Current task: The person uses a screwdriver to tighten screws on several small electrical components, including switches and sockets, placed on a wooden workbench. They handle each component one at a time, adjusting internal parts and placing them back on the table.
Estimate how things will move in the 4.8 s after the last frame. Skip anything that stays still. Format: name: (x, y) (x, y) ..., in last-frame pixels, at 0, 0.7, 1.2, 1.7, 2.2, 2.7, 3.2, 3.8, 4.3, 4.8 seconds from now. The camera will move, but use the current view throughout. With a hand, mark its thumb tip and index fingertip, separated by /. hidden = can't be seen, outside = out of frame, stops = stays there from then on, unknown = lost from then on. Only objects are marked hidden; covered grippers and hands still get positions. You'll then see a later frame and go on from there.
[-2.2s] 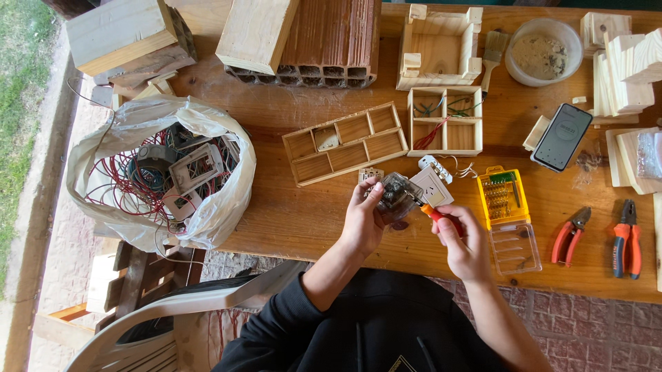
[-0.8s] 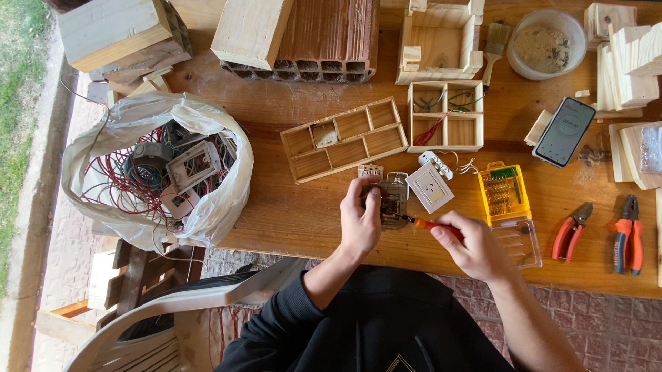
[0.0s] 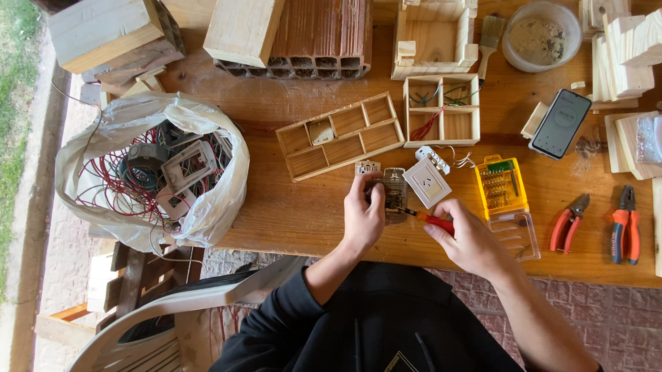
red and orange screwdriver: (429, 220) (433, 210) (441, 211) (436, 210) (437, 209) (440, 215) (433, 213) (436, 211) (438, 212) (439, 216)
small translucent dark electrical module: (389, 199) (399, 189) (403, 189) (404, 189) (404, 191) stops
left hand: (378, 184)/(382, 173) (392, 186)/(394, 165) (397, 184)/(399, 166) (397, 184)/(399, 167) (395, 186)/(398, 169) (392, 187)/(401, 175) (392, 188)/(398, 174) (392, 186)/(396, 172) (395, 186)/(396, 170) (397, 189)/(397, 171)
right hand: (428, 224)/(433, 215) (439, 211)/(436, 217) (436, 214)/(440, 211) (441, 211)/(436, 216) (436, 212)/(436, 213) (434, 216)/(433, 210) stops

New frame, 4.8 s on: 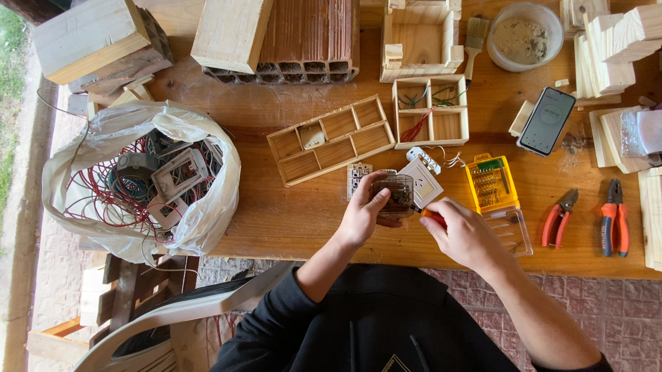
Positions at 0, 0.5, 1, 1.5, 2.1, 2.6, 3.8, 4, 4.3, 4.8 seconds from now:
red and orange screwdriver: (430, 215) (430, 216) (425, 213) (424, 210) (422, 212) (427, 212) (411, 198) (420, 183) (422, 208) (447, 208)
small translucent dark electrical module: (394, 195) (396, 199) (392, 198) (389, 197) (389, 199) (376, 192) (391, 240) (383, 226) (375, 211) (379, 215)
left hand: (388, 190)/(387, 172) (389, 193)/(389, 176) (385, 192)/(384, 176) (383, 190)/(385, 174) (384, 192)/(385, 176) (361, 181)/(364, 182) (390, 215)/(412, 214) (374, 204)/(404, 197) (361, 192)/(386, 184) (365, 207)/(400, 190)
right hand: (424, 218)/(425, 209) (424, 219)/(425, 208) (422, 213)/(420, 211) (422, 215)/(421, 210) (419, 211)/(425, 218) (414, 217)/(421, 214) (393, 209)/(409, 206) (408, 193)/(410, 196) (418, 217)/(413, 198) (445, 215)/(448, 201)

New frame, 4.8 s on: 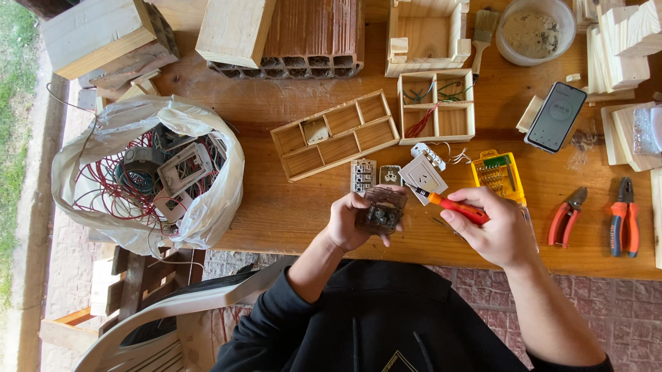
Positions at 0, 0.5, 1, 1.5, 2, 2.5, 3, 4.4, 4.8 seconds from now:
red and orange screwdriver: (450, 205) (446, 223) (434, 218) (436, 213) (441, 214) (459, 207) (458, 224) (473, 239) (471, 214)
small translucent dark electrical module: (381, 211) (393, 211) (391, 205) (392, 207) (393, 206) (359, 190) (336, 197) (335, 188) (335, 188)
white wall socket with black back: (423, 179) (423, 179) (423, 179) (423, 179) (423, 179) (423, 179) (423, 179) (481, 174) (494, 189)
left hand: (367, 202)/(403, 186) (380, 192)/(404, 185) (375, 189)/(393, 179) (381, 191)/(393, 179) (384, 191)/(394, 180) (348, 182)/(362, 175) (325, 191)/(337, 187) (437, 206)/(432, 159) (414, 206)/(417, 176)
right hand: (448, 211)/(451, 197) (439, 226)/(440, 216) (454, 216)/(442, 218) (457, 208)/(451, 210) (445, 218)/(445, 209) (460, 215)/(466, 201) (459, 232)/(464, 225) (480, 241)/(474, 237) (465, 209)/(462, 216)

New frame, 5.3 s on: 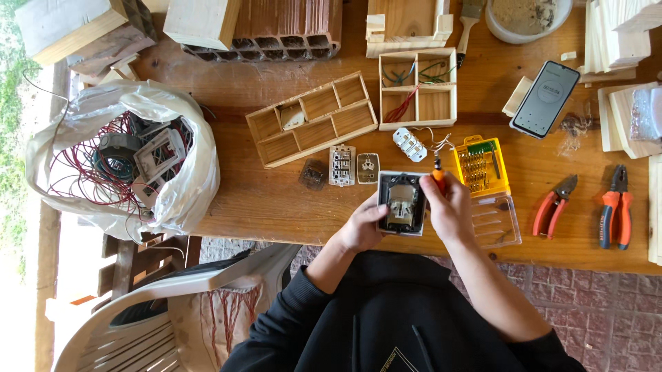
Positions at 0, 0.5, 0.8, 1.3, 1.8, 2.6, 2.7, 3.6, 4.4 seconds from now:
red and orange screwdriver: (439, 178) (424, 206) (409, 232) (438, 228) (426, 216) (400, 220) (397, 221) (409, 217) (409, 221)
white wall socket with black back: (401, 204) (348, 214) (337, 228) (368, 230) (344, 232) (313, 238) (313, 236) (341, 222) (354, 214)
left hand: (387, 207)/(402, 188) (364, 225)/(341, 170) (353, 237)/(340, 178) (383, 237)/(361, 179) (372, 235)/(350, 179) (348, 239)/(335, 186) (347, 238)/(334, 183) (363, 231)/(352, 176) (364, 225)/(360, 173)
right hand: (419, 177)/(427, 196) (426, 213)/(421, 204) (410, 238)/(408, 227) (440, 230)/(438, 224) (433, 207)/(429, 212) (403, 232)/(409, 202) (420, 209)/(409, 195) (419, 227)/(412, 210) (422, 236)/(418, 227)

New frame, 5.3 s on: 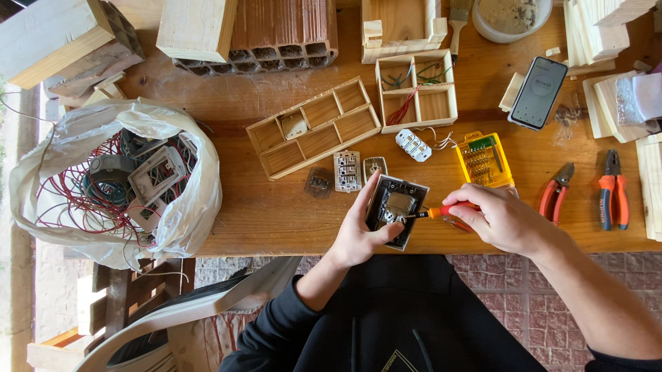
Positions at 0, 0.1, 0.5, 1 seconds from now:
right hand: (454, 213)/(447, 205) (454, 215)/(449, 206) (447, 218)/(444, 203) (452, 227)/(451, 217)

